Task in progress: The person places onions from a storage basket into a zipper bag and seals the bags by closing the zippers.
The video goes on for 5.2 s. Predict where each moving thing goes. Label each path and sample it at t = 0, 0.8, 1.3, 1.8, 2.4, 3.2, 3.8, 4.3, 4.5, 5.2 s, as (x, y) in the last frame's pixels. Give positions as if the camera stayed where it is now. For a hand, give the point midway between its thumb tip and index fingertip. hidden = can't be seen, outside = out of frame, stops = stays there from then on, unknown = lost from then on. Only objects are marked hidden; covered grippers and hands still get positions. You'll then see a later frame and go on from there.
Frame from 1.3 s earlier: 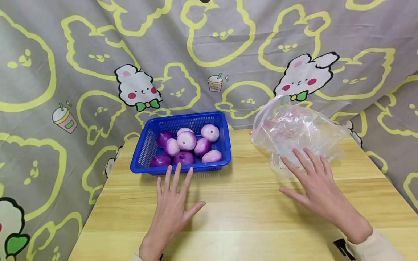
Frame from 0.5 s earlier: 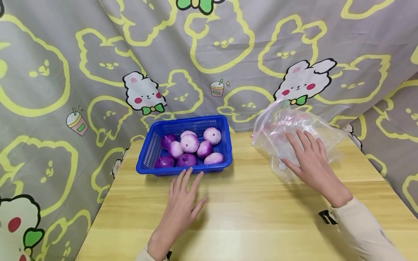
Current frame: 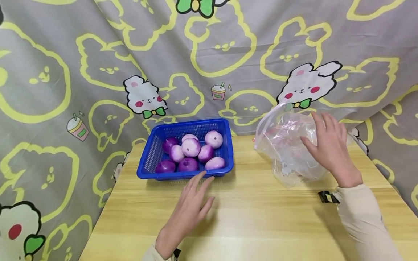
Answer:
clear bag with white zipper: (294, 138) (294, 139) (276, 147) (265, 160) (261, 170) (258, 178) (250, 172) (253, 175) (256, 174) (256, 173)
left hand: (214, 188) (241, 186) (239, 161) (230, 158) (237, 167) (236, 171) (231, 176) (231, 174) (229, 177) (223, 174)
right hand: (310, 124) (312, 129) (298, 143) (284, 172) (268, 189) (272, 160) (274, 172) (274, 176) (282, 174) (290, 171)

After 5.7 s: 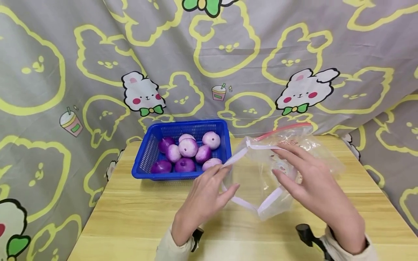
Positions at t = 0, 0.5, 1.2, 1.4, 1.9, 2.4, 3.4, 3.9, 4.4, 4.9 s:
clear bag with white zipper: (258, 178) (250, 178) (251, 175) (252, 174) (251, 172) (250, 172) (253, 171) (255, 174) (261, 167) (272, 175)
left hand: (236, 177) (230, 179) (229, 187) (231, 184) (227, 175) (218, 167) (195, 154) (193, 146) stops
right hand: (273, 162) (257, 173) (259, 167) (260, 166) (259, 166) (260, 165) (260, 166) (263, 169) (267, 160) (267, 152)

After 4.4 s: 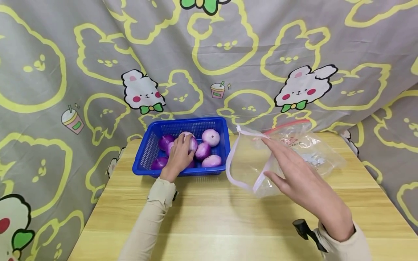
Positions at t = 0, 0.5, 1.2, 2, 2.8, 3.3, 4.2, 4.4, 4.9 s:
clear bag with white zipper: (258, 162) (269, 170) (264, 175) (259, 149) (267, 152) (266, 161) (267, 162) (268, 161) (271, 159)
purple and white onion: (190, 144) (190, 145) (191, 146) (190, 146) (191, 145) (192, 139) (250, 175) (255, 175) (264, 179)
left hand: (192, 143) (191, 144) (191, 144) (192, 144) (192, 144) (196, 139) (253, 182) (259, 182) (262, 184)
right hand: (264, 156) (264, 148) (257, 147) (258, 128) (269, 133) (262, 148) (262, 146) (264, 148) (270, 145)

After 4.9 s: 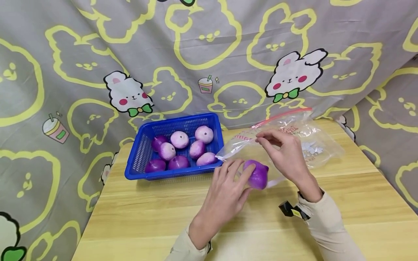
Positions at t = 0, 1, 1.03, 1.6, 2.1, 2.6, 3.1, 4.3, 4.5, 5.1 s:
purple and white onion: (255, 175) (257, 152) stops
pale purple onion: (206, 159) (206, 159) (206, 159) (206, 159) (206, 159) (206, 159) (207, 159) (207, 152) (207, 148) (205, 145)
left hand: (254, 179) (240, 179) (239, 179) (240, 180) (244, 179) (213, 160) (206, 156) (209, 151) (207, 146) (203, 145)
right hand: (259, 139) (259, 144) (259, 145) (254, 145) (256, 145) (256, 147) (260, 144) (263, 142) (262, 143) (259, 144)

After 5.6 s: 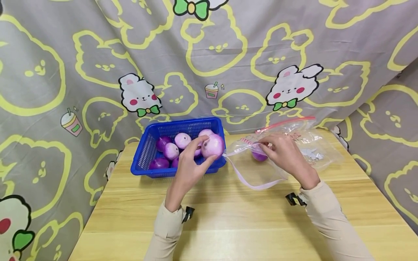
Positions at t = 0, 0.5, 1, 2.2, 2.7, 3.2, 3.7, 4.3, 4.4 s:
pale purple onion: (213, 146) (243, 165) (256, 175) (256, 163) stops
left hand: (213, 148) (245, 168) (259, 179) (251, 171) (218, 153) (200, 149) (180, 154) stops
right hand: (260, 145) (261, 144) (261, 147) (264, 144) (265, 144) stops

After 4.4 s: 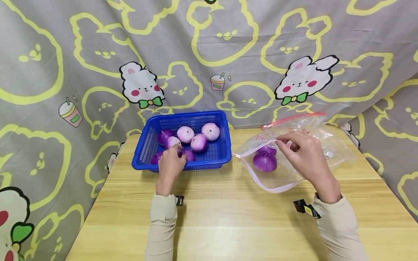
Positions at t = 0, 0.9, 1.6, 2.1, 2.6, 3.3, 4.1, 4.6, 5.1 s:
dark purple onion: (187, 156) (190, 158) (188, 152) (190, 144) (198, 139) (211, 139) (264, 168) (272, 170) (279, 163)
left hand: (182, 152) (186, 158) (185, 150) (190, 142) (198, 139) (211, 140) (266, 172) (276, 175) (282, 165)

